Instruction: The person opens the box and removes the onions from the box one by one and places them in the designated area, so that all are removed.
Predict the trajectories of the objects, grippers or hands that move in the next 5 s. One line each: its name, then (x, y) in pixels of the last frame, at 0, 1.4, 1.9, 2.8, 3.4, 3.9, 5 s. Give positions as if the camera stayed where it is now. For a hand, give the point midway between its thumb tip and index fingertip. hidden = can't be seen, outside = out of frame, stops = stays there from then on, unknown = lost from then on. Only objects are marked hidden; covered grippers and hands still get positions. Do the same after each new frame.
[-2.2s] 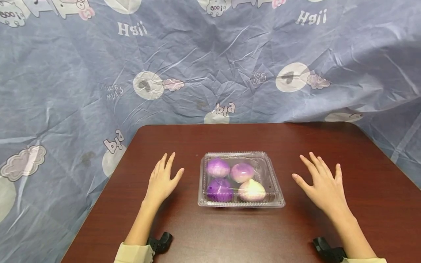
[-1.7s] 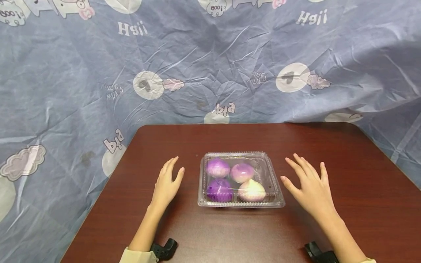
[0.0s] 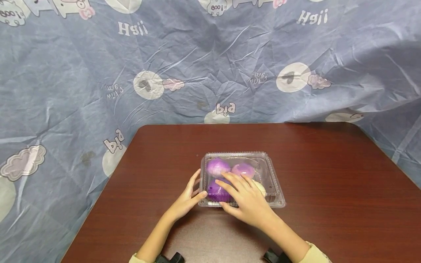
left hand: (208, 180) (210, 191) stops
right hand: (222, 192) (210, 199) stops

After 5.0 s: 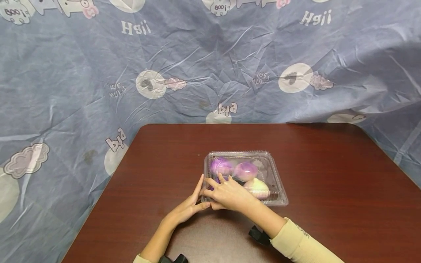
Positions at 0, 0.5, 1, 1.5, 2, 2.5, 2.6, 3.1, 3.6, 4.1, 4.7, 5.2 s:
right hand: (210, 199) (210, 198) (212, 197) (213, 196) (213, 195) (212, 193) (212, 192) (212, 184) (219, 176) (235, 168) (266, 159) (282, 144)

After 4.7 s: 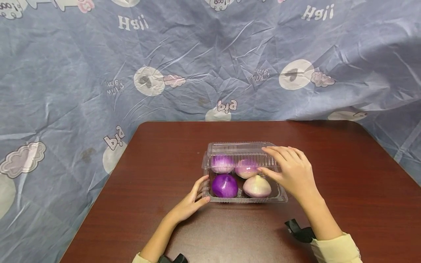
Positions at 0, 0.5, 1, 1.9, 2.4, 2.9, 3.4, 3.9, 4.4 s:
clear plastic hinged box: (245, 172) (245, 171) (245, 166) (243, 159) (243, 160) (243, 167) stops
right hand: (266, 158) (283, 143) (281, 136) (277, 132) (273, 137) (270, 144) (270, 145) (273, 147) (277, 146)

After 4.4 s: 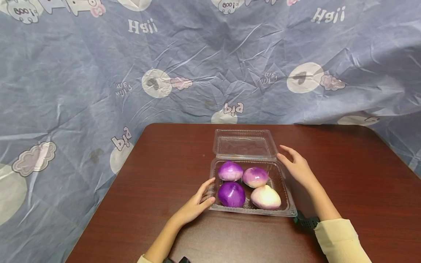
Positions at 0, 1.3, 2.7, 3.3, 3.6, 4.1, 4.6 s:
cream-white onion: (266, 198) (266, 198) (267, 197) (276, 188) (285, 179) (299, 170) (301, 170)
right hand: (284, 150) (268, 189) (264, 196) (274, 187) (284, 178) (299, 170) (299, 169)

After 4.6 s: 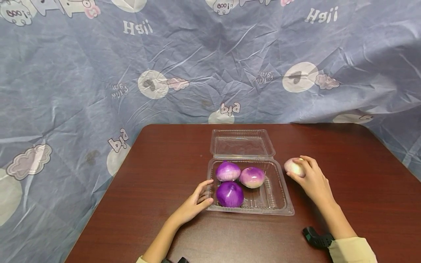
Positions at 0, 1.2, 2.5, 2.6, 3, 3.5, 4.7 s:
right hand: (295, 167) (300, 166) (274, 164) (270, 165) (257, 166) (252, 174) (255, 176)

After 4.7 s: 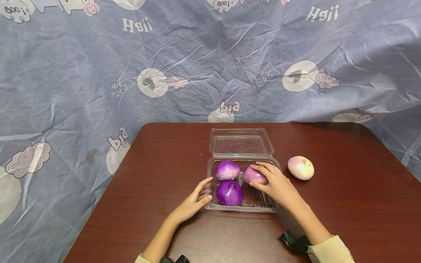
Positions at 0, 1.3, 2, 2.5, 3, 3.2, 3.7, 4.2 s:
pink-purple onion with pale underside: (256, 175) (301, 157) (325, 160) (327, 165) stops
right hand: (255, 175) (304, 157) (328, 157) (331, 162) (330, 163) (331, 163) (333, 162) (329, 154)

